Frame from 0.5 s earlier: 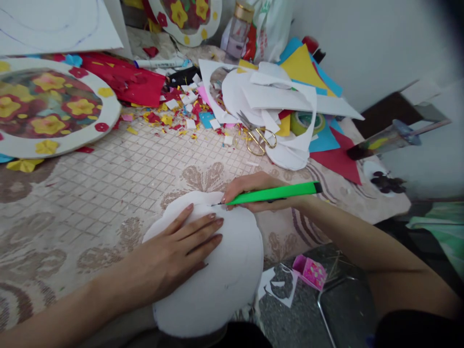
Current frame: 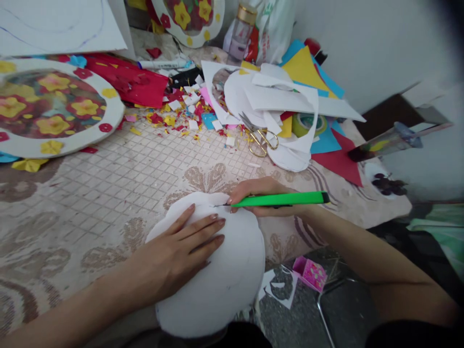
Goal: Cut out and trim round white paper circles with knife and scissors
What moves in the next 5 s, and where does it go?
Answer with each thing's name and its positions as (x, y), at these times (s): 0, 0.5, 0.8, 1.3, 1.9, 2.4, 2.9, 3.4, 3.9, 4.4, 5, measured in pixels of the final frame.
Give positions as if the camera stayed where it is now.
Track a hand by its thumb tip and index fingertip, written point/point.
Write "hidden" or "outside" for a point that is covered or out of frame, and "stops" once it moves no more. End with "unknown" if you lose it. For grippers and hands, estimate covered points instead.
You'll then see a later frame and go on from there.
green utility knife: (278, 200) (281, 206) (284, 208) (267, 193) (255, 187) (259, 191) (248, 186) (259, 193) (273, 195) (273, 204) (266, 204)
left hand: (201, 253)/(225, 245) (200, 252)/(227, 246) (201, 252)/(226, 245) (201, 260)/(220, 241) (190, 262)/(214, 252) (195, 263)/(214, 247) (193, 268)/(217, 251) (193, 264)/(216, 248) (192, 264)/(214, 249) (197, 266)/(217, 246) (201, 263)/(223, 247)
right hand: (246, 215)/(231, 207) (252, 220)/(235, 209) (256, 222)/(237, 209) (237, 214)/(219, 205) (228, 211)/(212, 203) (230, 210)/(215, 203) (217, 212)/(206, 205) (228, 211)/(215, 204) (236, 210)/(224, 201) (239, 209)/(228, 198) (232, 213)/(218, 200)

